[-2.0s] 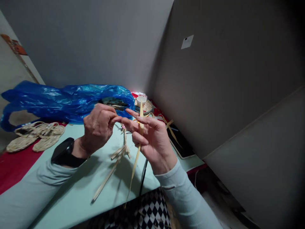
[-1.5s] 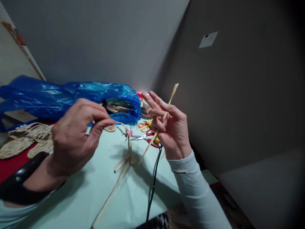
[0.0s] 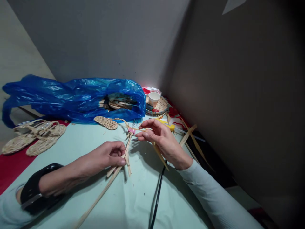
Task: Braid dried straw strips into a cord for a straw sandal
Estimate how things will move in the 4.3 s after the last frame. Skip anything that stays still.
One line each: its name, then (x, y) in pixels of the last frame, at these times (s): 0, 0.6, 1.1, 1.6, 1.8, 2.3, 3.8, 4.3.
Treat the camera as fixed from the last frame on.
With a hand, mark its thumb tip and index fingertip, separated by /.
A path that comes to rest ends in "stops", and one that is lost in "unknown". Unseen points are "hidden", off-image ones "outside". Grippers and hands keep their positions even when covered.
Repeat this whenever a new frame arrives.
braided straw cord: (127, 151) (126, 150) (127, 151) (127, 150) (125, 148) stops
long yellowish straw strip: (156, 148) (139, 151) (139, 152) (139, 148) (129, 151) (130, 158) hidden hidden
left hand: (130, 161)/(124, 160) (128, 160)/(125, 159) (131, 151)/(130, 155) (130, 151)/(128, 154) (127, 149)/(125, 153) (125, 146)/(123, 153) (127, 155)/(126, 159) (127, 152)/(126, 154)
right hand: (140, 132)/(143, 127) (120, 157)/(132, 162) (128, 157)/(132, 165) (130, 153)/(137, 163) (130, 153)/(135, 180) (137, 166)/(144, 181) (123, 162)/(120, 172) (119, 162)/(122, 172)

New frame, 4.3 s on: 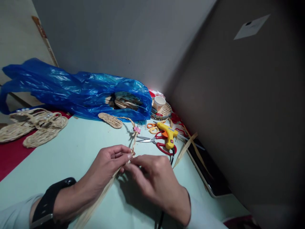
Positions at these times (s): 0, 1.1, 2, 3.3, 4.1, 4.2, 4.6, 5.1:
long yellowish straw strip: hidden (138, 197) (140, 205) (131, 207) (124, 203) (124, 202) (142, 202) (166, 210)
left hand: (137, 153)/(134, 155) (130, 158)/(133, 149) (130, 157)/(124, 167) (137, 161)/(137, 159) (138, 161)/(138, 165) (138, 159)/(137, 164) (138, 158)/(138, 157) (135, 158)/(133, 163)
right hand: (130, 163)/(131, 173) (126, 156)/(132, 162) (126, 157)/(136, 159) (133, 154)/(140, 159) (132, 163)/(137, 168) (130, 165)/(135, 167) (130, 162)/(132, 160) (135, 158)/(136, 165)

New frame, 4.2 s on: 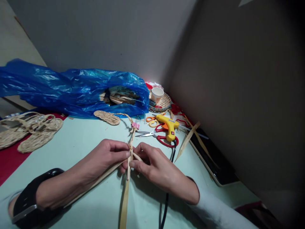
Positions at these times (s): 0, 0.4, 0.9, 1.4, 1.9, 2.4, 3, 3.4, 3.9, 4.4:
long yellowish straw strip: (125, 200) (144, 199) (170, 204) (176, 209) (150, 222) (124, 221) (121, 206) (122, 197) (132, 217) (137, 202)
left hand: (136, 155)/(136, 160) (136, 154)/(137, 153) (133, 154)/(132, 159) (136, 158)/(129, 160) (134, 158)/(129, 160) (135, 156)/(129, 158) (130, 157)/(127, 151) (128, 158)/(122, 172) (132, 185)/(144, 173) (129, 157)/(121, 176)
right hand: (129, 162)/(134, 163) (128, 159)/(131, 156) (134, 154)/(136, 161) (137, 155)/(139, 162) (132, 163)/(130, 168) (127, 167)/(127, 168) (128, 156)/(128, 169) (133, 158)/(134, 168) (129, 157)/(127, 168) (127, 156)/(134, 162)

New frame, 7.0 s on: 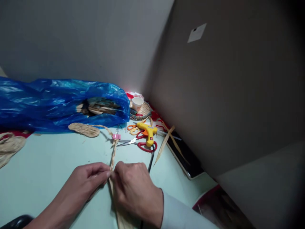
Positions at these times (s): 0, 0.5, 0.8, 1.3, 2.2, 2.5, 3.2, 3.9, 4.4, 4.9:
pale straw strip: (164, 142) (177, 126) (177, 130) (117, 173) (120, 171) (118, 173) (117, 170) (122, 172) (116, 167) hidden
left hand: (117, 173)/(112, 177) (117, 170)/(111, 176) (117, 166)/(114, 174) (116, 168)/(115, 172) (114, 172)/(115, 170) (115, 171)/(114, 171) (114, 175)/(117, 169) (113, 171)/(114, 175) stops
right hand: (115, 175)/(117, 179) (163, 136)/(156, 136) (167, 144)/(165, 151) (121, 175)/(123, 188) (125, 174)/(127, 187) (115, 179)/(124, 190) (119, 167)/(125, 188) (113, 175)/(118, 184) (114, 172)/(121, 188) (126, 176)/(124, 182)

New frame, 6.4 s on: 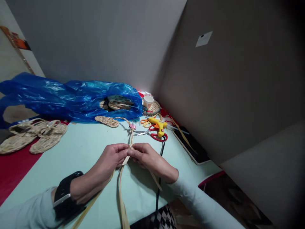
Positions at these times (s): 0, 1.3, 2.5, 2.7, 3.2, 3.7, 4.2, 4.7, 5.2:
long yellowish straw strip: (88, 207) hidden (127, 198) (154, 192) (151, 193) (148, 195) (153, 201) (159, 206) (160, 201)
pale straw strip: (156, 181) (152, 185) (158, 188) (162, 187) (141, 188) (119, 188) (115, 190) (119, 189) (120, 179)
left hand: (137, 152)/(133, 153) (134, 162)/(132, 170) (137, 155)/(130, 159) (137, 155)/(131, 158) (135, 159)/(130, 162) (136, 155)/(131, 158) (133, 160)/(129, 164) (129, 159)/(127, 168) (136, 175)/(135, 174)
right hand: (123, 148)/(134, 159) (132, 153)/(134, 160) (133, 156)/(134, 153) (133, 157)/(133, 152) (135, 168)/(132, 172) (136, 155)/(137, 156) (134, 157)/(136, 164) (132, 157)/(134, 160) (130, 158)/(133, 160)

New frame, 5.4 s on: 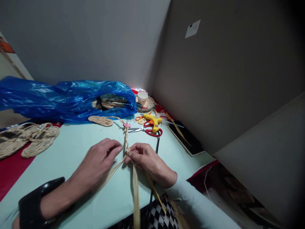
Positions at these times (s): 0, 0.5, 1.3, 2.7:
left hand: (125, 150)/(124, 157) (131, 156)/(124, 164) (130, 159)/(124, 164) (122, 157)/(118, 168)
right hand: (126, 153)/(127, 157) (130, 156)/(130, 162) (129, 157)/(129, 161) (127, 156)/(128, 163)

